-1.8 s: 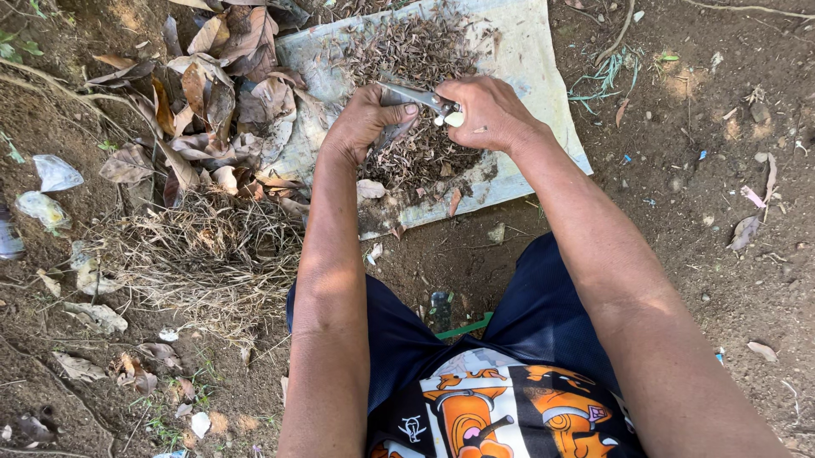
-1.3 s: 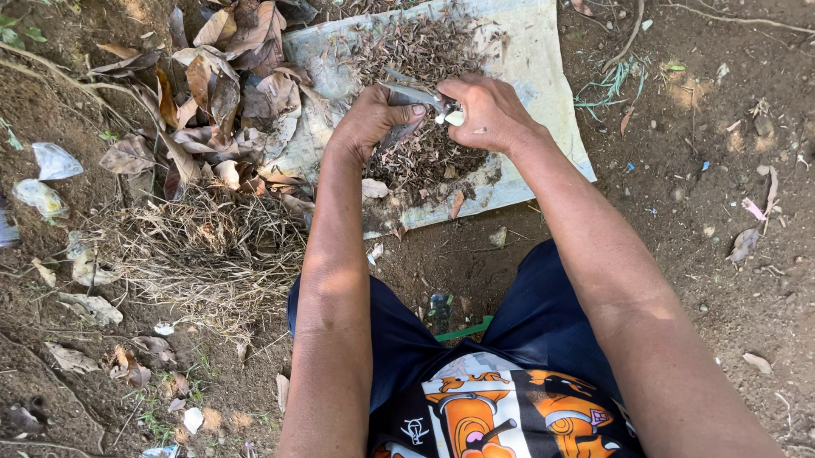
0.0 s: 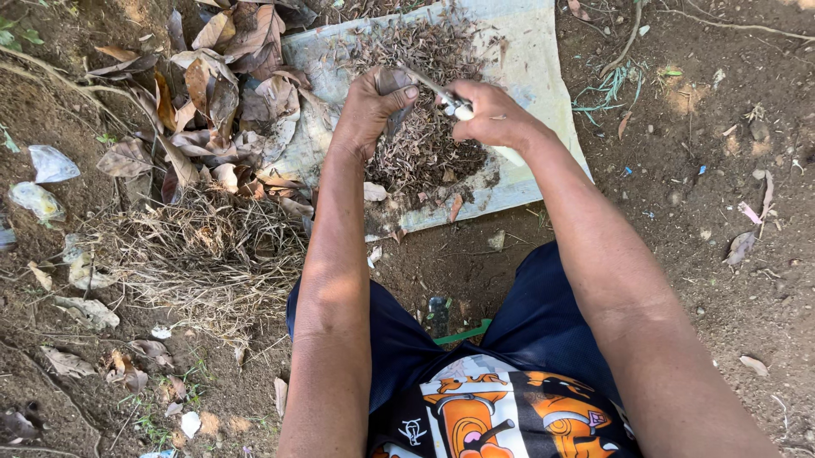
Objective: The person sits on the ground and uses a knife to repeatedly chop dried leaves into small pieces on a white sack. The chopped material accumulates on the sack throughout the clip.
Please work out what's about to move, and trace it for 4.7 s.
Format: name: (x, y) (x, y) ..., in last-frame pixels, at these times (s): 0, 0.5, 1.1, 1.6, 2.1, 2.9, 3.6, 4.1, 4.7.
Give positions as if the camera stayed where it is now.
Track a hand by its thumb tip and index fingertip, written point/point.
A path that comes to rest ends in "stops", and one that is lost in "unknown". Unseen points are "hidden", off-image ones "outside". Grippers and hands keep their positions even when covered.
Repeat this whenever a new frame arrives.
right hand: (459, 139)/(446, 102) (452, 131)/(437, 97) (450, 130)/(444, 107) (446, 130)/(447, 110) (445, 132)/(445, 110) (441, 131)/(436, 113) (448, 133)/(445, 112) (450, 134)/(444, 113) (458, 138)/(446, 105)

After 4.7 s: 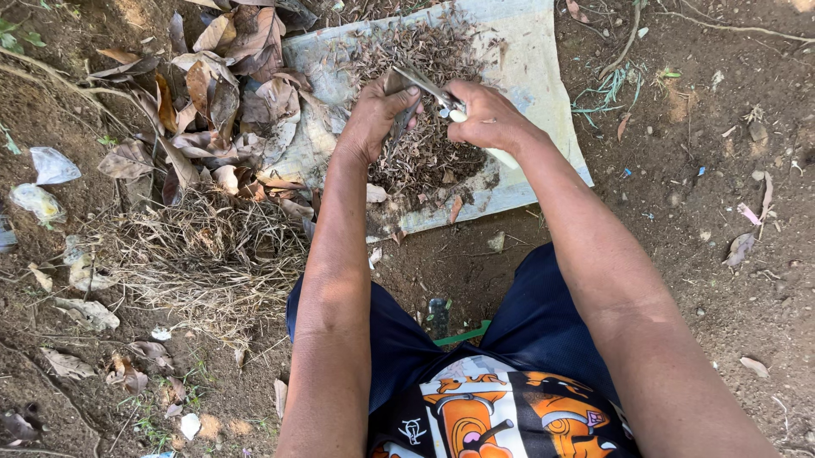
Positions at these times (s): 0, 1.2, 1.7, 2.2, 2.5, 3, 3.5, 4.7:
right hand: (458, 139)/(446, 107) (448, 138)/(445, 114) (447, 132)/(445, 114) (447, 134)/(443, 114) (444, 134)/(440, 107) (437, 146)/(430, 82) (459, 129)/(445, 92) (473, 124)/(457, 92)

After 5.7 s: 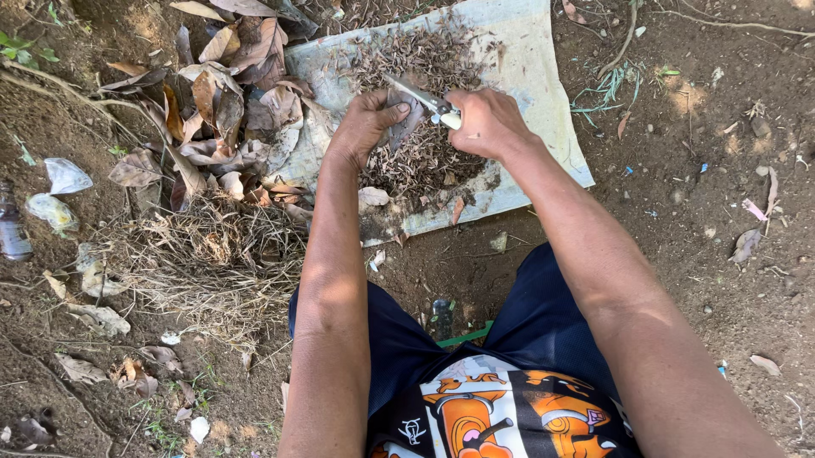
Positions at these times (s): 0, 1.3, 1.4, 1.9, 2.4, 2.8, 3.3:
left hand: (406, 109)/(409, 105) (403, 108)/(406, 109) (404, 107)/(407, 106) (403, 115)/(403, 113) (403, 116)/(404, 114) (395, 101)/(402, 101) (374, 74)/(383, 69)
right hand: (471, 135)/(454, 109) (464, 139)/(451, 100) (464, 139)/(452, 107) (455, 142)/(446, 103) (462, 143)/(446, 116) (453, 127)/(447, 99) (454, 142)/(445, 109)

